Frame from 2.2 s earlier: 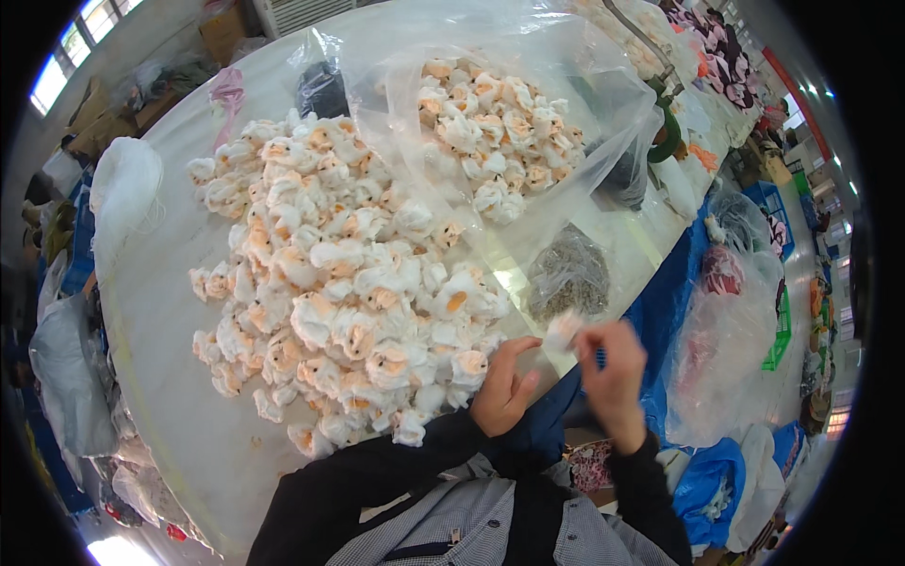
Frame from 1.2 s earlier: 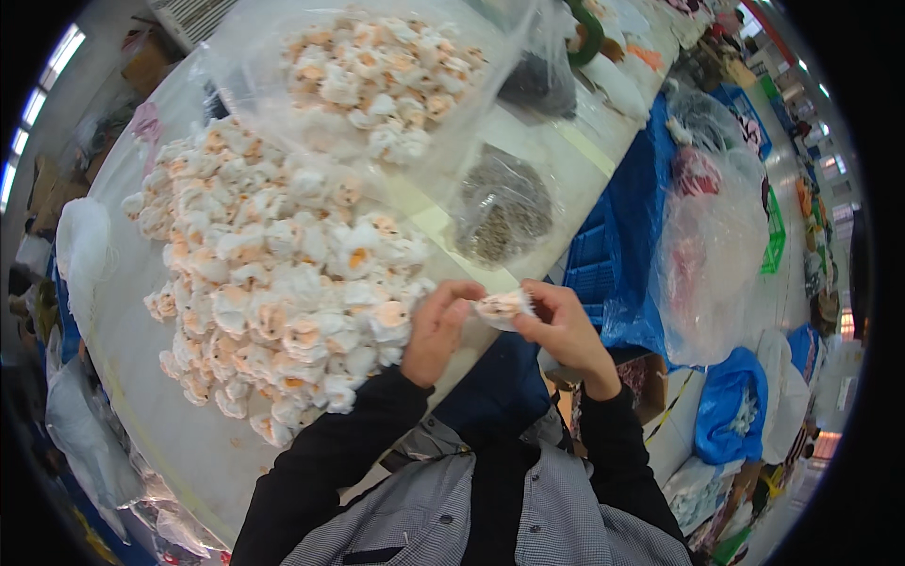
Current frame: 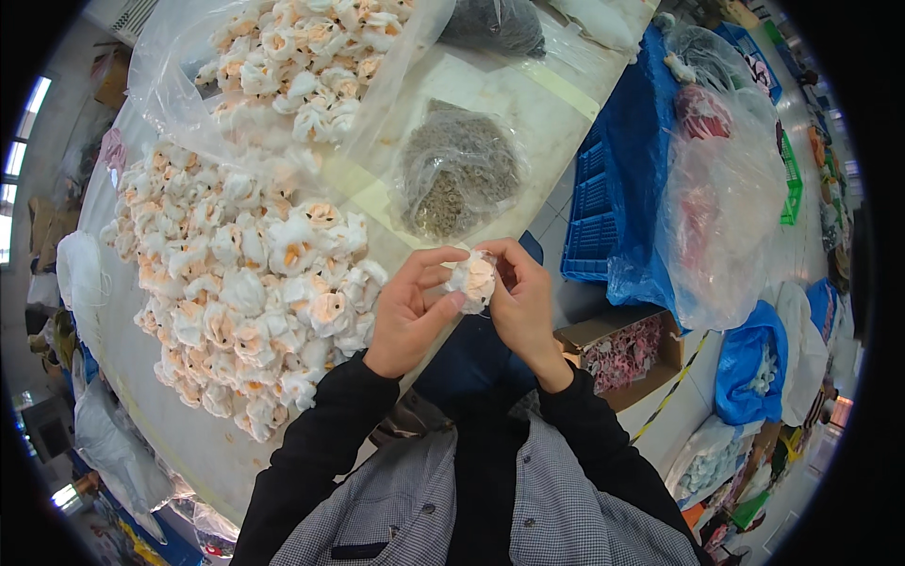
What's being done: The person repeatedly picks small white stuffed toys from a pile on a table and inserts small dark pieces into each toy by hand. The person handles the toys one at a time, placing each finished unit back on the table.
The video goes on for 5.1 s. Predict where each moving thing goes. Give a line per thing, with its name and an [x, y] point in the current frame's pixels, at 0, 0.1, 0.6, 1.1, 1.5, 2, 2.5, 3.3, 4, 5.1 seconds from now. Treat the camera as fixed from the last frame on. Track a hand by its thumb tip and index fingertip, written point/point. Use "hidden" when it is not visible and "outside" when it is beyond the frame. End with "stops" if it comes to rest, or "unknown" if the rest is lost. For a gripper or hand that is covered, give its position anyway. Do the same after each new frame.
small white stuffed toy: [472, 280] [473, 282] [462, 285] [457, 292] [459, 295] [443, 270] [442, 295] [434, 279] [432, 280] [438, 286]
left hand: [459, 304]/[458, 254] [461, 306]/[459, 260] [462, 303]/[460, 277] [448, 296]/[441, 270] [439, 299]/[448, 290] [447, 287]/[458, 259] [454, 294]/[457, 277] [439, 276]/[438, 265] [436, 283]/[438, 267] [438, 283]/[445, 269]
right hand: [478, 264]/[476, 255] [473, 269]/[474, 258] [467, 276]/[473, 265] [459, 279]/[463, 280] [457, 277]/[466, 279] [459, 291]/[468, 286] [461, 284]/[468, 283] [451, 220]/[452, 212] [451, 270]/[451, 265] [454, 277]/[454, 271]

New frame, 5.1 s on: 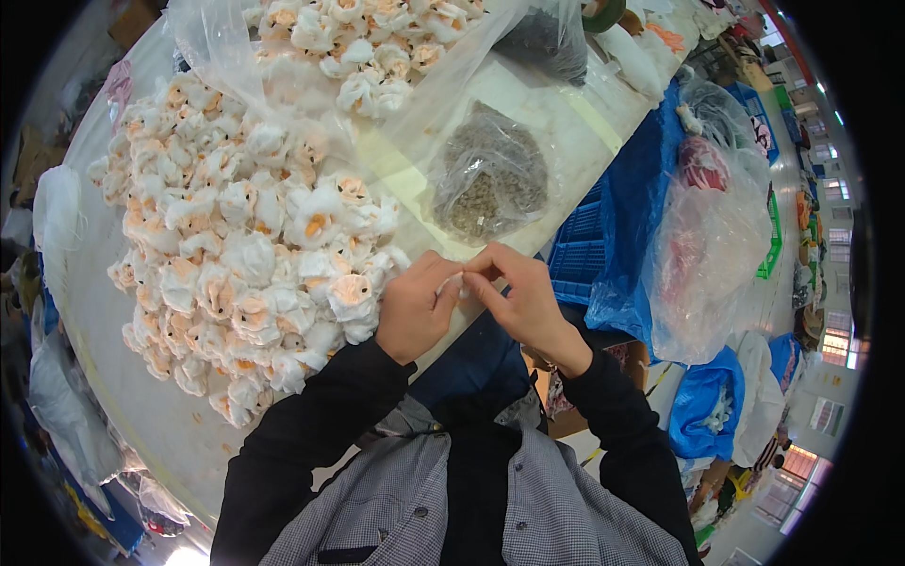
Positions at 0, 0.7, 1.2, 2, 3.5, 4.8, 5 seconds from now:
small white stuffed toy: [452, 283] [456, 263] [455, 275] [465, 277] [458, 291] [448, 278] [448, 279]
left hand: [452, 281]/[462, 267] [453, 281]/[453, 259] [454, 269]/[451, 246] [469, 291]/[464, 252] [468, 293]/[469, 280] [456, 279]/[456, 268] [456, 279]/[456, 266]
right hand: [471, 276]/[471, 271] [473, 265]/[478, 249] [471, 277]/[476, 272] [488, 266]/[493, 263] [477, 284]/[479, 284] [481, 260]/[478, 250] [481, 269]/[476, 256]

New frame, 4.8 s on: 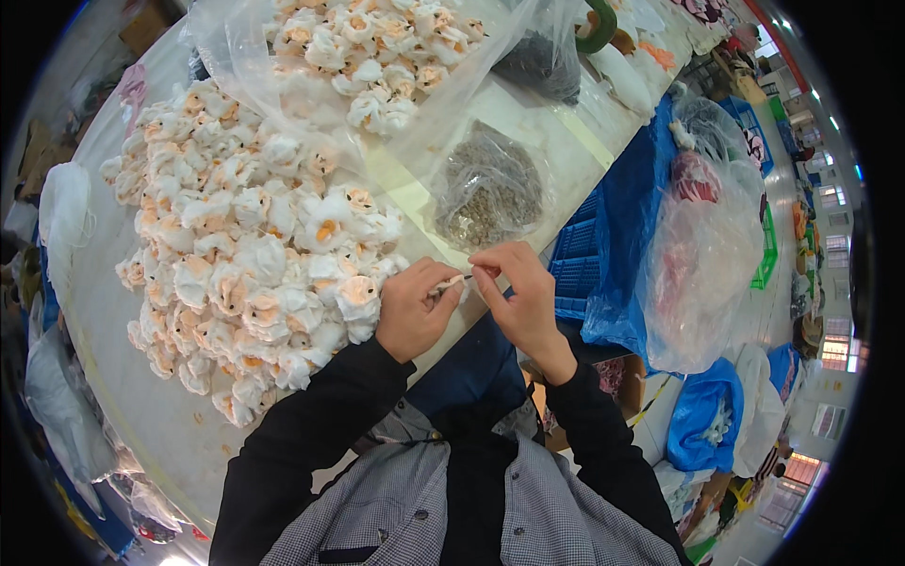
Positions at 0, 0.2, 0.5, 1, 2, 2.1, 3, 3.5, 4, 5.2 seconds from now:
small white stuffed toy: [450, 283] [449, 284] [450, 284] [452, 285] [449, 292] [451, 292] [358, 40] hidden hidden hidden
small white stuffed toy: [320, 158] [320, 158] [320, 158] [320, 158] [320, 158] [320, 158] [320, 158] [327, 161] [470, 284] [457, 289]
left hand: [457, 287]/[457, 277] [457, 287]/[457, 275] [457, 287]/[457, 278] [456, 289]/[461, 278] [450, 300]/[457, 288] [449, 298]/[456, 286] [465, 319]/[471, 295] [460, 309]/[462, 297] [458, 299]/[433, 242] [450, 298]/[456, 265]
right hand: [481, 269]/[478, 259] [481, 277]/[476, 265] [479, 279]/[472, 266] [477, 285]/[479, 275] [467, 296]/[470, 289] [466, 292]/[469, 286] [438, 75]/[445, 53] [350, 165]/[337, 151] [494, 302]/[486, 293] [472, 304]/[482, 295]

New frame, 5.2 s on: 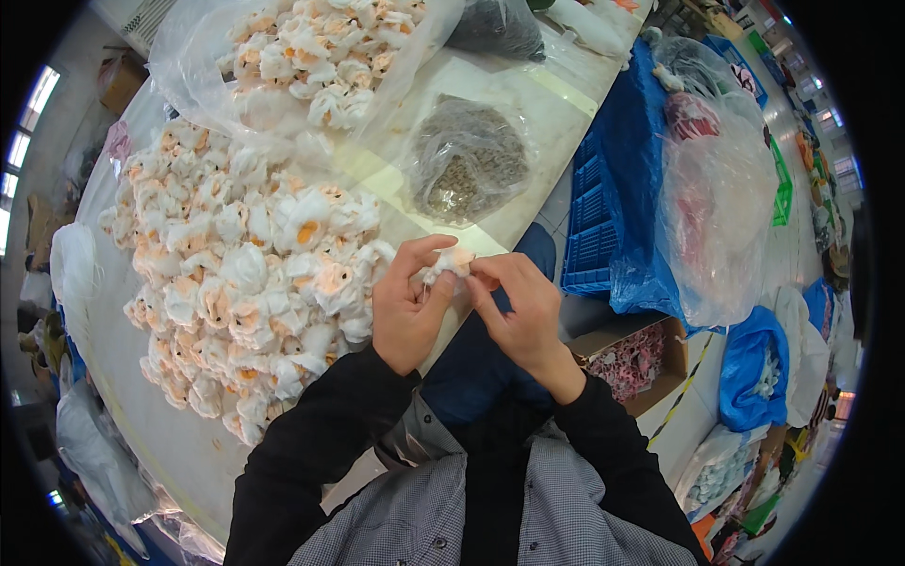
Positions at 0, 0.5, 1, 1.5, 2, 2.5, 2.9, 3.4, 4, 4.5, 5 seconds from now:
small white stuffed toy: [447, 266] [453, 290] [443, 280] [438, 276] [436, 275] [430, 277] [439, 278] [439, 283] [446, 288] [443, 283] [446, 267]
left hand: [445, 279]/[445, 242] [470, 294]/[467, 271] [453, 282]/[447, 269] [452, 271]/[450, 260] [451, 273]/[448, 259] [446, 277]/[442, 265] [443, 282]/[445, 267] [447, 285]/[447, 271] [448, 288]/[454, 273] [448, 285]/[457, 264] [447, 285]/[449, 261]
right hand: [470, 281]/[477, 269] [474, 283]/[477, 276] [470, 262]/[469, 248] [483, 242]/[481, 236] [457, 200]/[456, 192] [458, 201]/[456, 194] [467, 265]/[458, 260] [464, 274]/[467, 266] [466, 281]/[469, 276] [471, 273]/[470, 266] [479, 275]/[480, 260]

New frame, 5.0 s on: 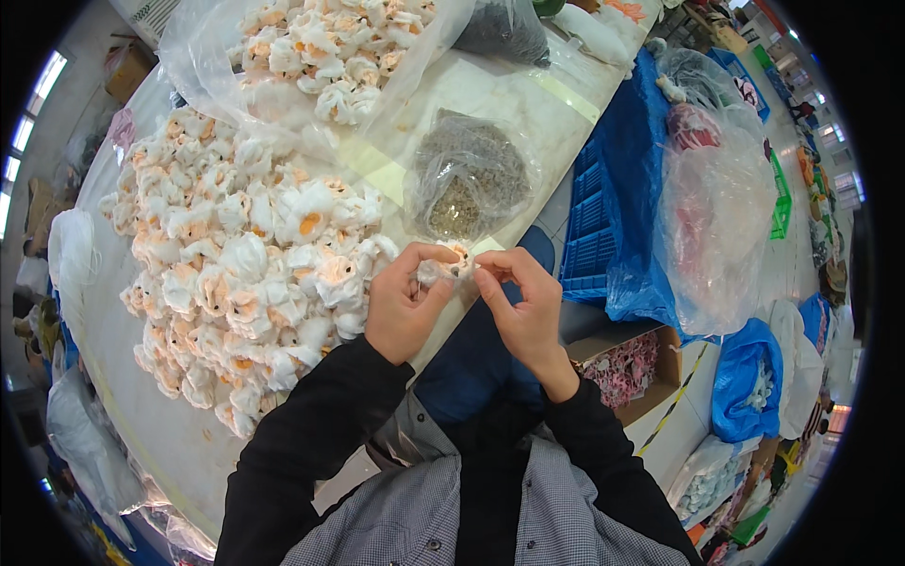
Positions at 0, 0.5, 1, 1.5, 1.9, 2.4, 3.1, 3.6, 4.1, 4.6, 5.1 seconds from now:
small white stuffed toy: [445, 263] [444, 254] [453, 270] [455, 273] [459, 279] [451, 278] [461, 286] [448, 281] [457, 280] stops
left hand: [446, 282]/[449, 258] [447, 276]/[437, 255] [445, 276]/[441, 242] [446, 284]/[450, 247] [444, 283]/[464, 274] [458, 279]/[465, 262] [465, 295]/[471, 273] [448, 283]/[457, 269] stops
right hand: [478, 273]/[480, 258] [476, 268]/[474, 241] [470, 264]/[464, 255] [473, 263]/[471, 260] [466, 261]/[467, 262] [475, 284]/[481, 268] [476, 284]/[481, 279] [472, 251]/[477, 246] [467, 199]/[472, 196] [475, 262]/[470, 260] [469, 278]/[472, 273]

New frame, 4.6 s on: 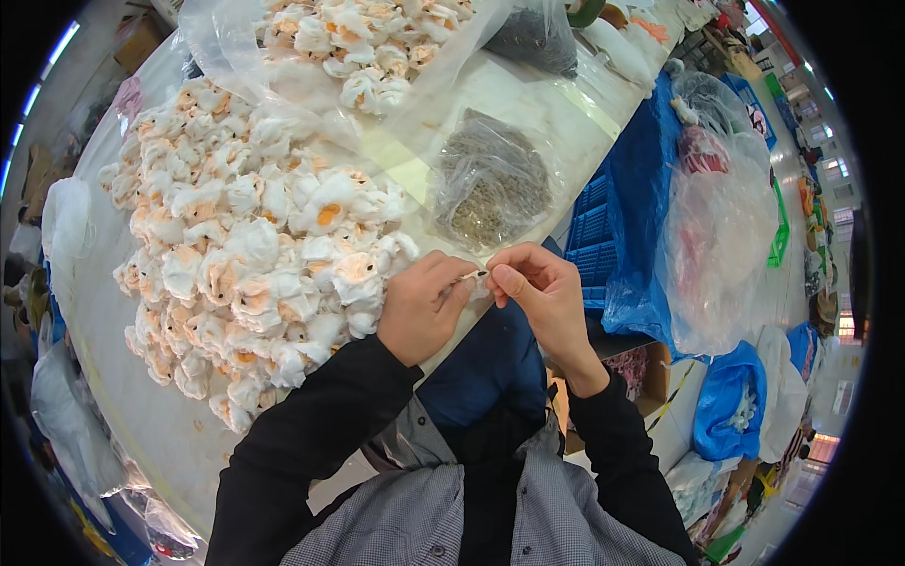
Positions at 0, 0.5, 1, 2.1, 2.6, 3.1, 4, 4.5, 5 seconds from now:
small white stuffed toy: [472, 280] [472, 282] [472, 284] [371, 3] hidden hidden hidden hidden hidden
white stuffed toy with orange patch: [330, 205] [330, 205] [330, 205] [330, 205] [423, 217] [464, 285] [472, 316] [479, 312] [464, 310]
left hand: [467, 282]/[473, 270] [467, 287]/[476, 275] [464, 290]/[474, 277] [475, 283]/[476, 269] [475, 288]/[470, 259] [460, 288]/[465, 262] [470, 303]/[474, 288] [484, 308]/[482, 282] [478, 303]/[474, 292]
right hand: [496, 269]/[489, 266] [486, 283]/[489, 279] [486, 286]/[488, 280] [432, 49]/[430, 28] [456, 213]/[441, 186] [485, 301]/[492, 293] [495, 289]/[482, 294] [491, 296]/[498, 290] [480, 291]/[487, 285]

